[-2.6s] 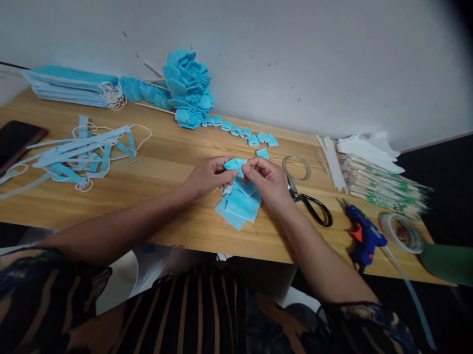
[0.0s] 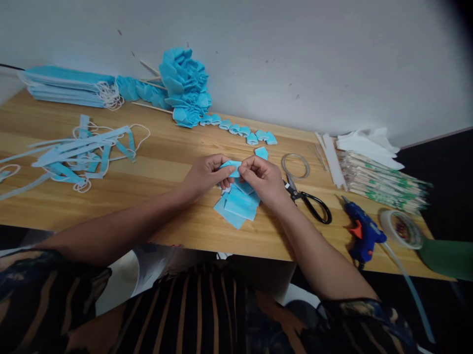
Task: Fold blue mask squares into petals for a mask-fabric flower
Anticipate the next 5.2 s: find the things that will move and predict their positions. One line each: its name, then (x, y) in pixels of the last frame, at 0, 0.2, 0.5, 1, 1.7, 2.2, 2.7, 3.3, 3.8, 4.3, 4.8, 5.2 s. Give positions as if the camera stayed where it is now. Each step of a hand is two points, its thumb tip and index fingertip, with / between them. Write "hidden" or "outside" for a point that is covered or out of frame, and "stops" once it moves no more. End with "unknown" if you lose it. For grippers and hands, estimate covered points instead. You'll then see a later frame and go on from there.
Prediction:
folded blue mask-fabric petal: (233, 168) (237, 162) (241, 157) (235, 163) (231, 165) (231, 169) (229, 168) (229, 167) (229, 167) (228, 167) (229, 168) (233, 170)
right hand: (236, 168)/(241, 173) (241, 162)/(246, 168) (247, 156)/(251, 164) (240, 164)/(245, 170) (238, 166)/(241, 171) (236, 164)/(240, 172) (305, 179)/(302, 183) (288, 185)/(286, 191) (289, 184)/(286, 188) (284, 181)/(279, 184) (288, 176)/(284, 178) (265, 175)/(256, 177)

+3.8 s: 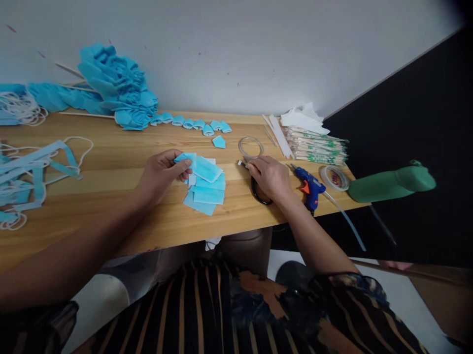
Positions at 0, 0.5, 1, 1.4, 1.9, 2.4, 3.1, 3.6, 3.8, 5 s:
right hand: (248, 164)/(247, 168) (244, 162)/(241, 166) (246, 157)/(244, 160) (219, 159)/(213, 163) (199, 161)/(193, 163) (199, 162)/(193, 164) (197, 163)/(194, 166) (204, 164)/(190, 155) (204, 152)/(191, 142) (200, 157)/(192, 143)

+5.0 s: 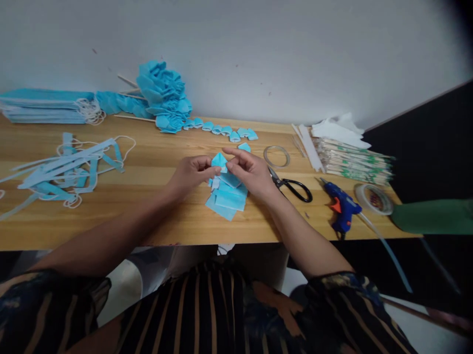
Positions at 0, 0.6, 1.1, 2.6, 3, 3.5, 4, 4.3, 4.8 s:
left hand: (223, 170)/(215, 175) (219, 166)/(214, 173) (220, 166)/(213, 173) (227, 172)/(221, 182) (228, 172)/(221, 183) (229, 172)/(221, 183) (228, 174)/(221, 183) (227, 169)/(220, 181) (223, 164)/(215, 180)
right hand: (227, 163)/(221, 148) (273, 178)/(271, 177) (272, 175)/(273, 180) (236, 166)/(231, 165) (236, 167)/(229, 166) (235, 167)/(228, 166) (232, 167)/(227, 169) (231, 167)/(225, 169) (242, 160)/(228, 150)

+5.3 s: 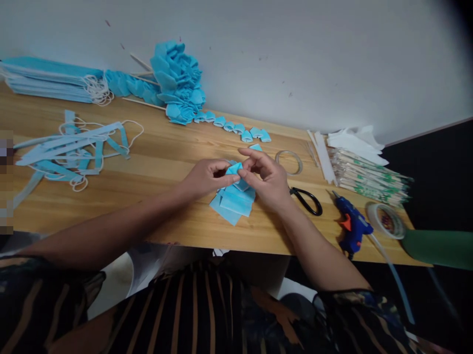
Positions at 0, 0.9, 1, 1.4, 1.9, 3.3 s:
folded blue mask-fabric petal: (235, 172) (236, 162) (236, 161) (237, 161) (240, 170) (238, 165)
left hand: (239, 178)/(226, 182) (236, 168)/(225, 171) (235, 166)/(223, 170) (232, 164)/(223, 173) (235, 173)/(226, 179) (234, 172)/(223, 177)
right hand: (236, 170)/(235, 152) (246, 161)/(239, 148) (237, 169)/(235, 149) (238, 170)/(234, 150) (239, 168)/(236, 153) (252, 156)/(240, 146)

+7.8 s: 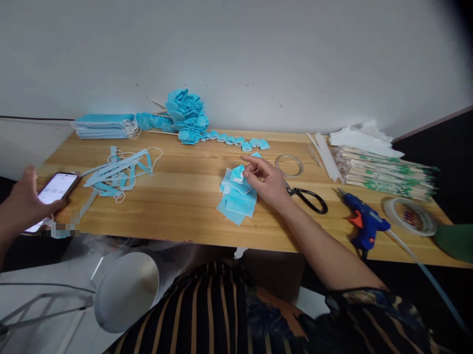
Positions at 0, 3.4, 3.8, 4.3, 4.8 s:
right hand: (244, 173)/(238, 159) (247, 169)/(244, 152) (248, 169)/(245, 152) (248, 163)/(245, 150) (249, 163)/(245, 153)

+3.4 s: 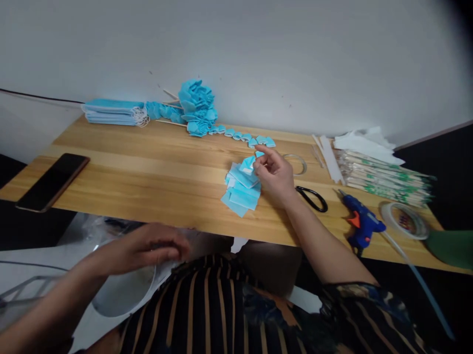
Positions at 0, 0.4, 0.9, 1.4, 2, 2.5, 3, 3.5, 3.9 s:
folded blue mask-fabric petal: (248, 165) (249, 164) (252, 162) (250, 165) (248, 158) (244, 153) (244, 156) stops
right hand: (254, 164)/(253, 147) (255, 163)/(253, 146) (257, 157)/(254, 145) (258, 157)/(253, 148) (249, 164)/(248, 159) (242, 158)/(243, 160) (245, 161)/(244, 165) stops

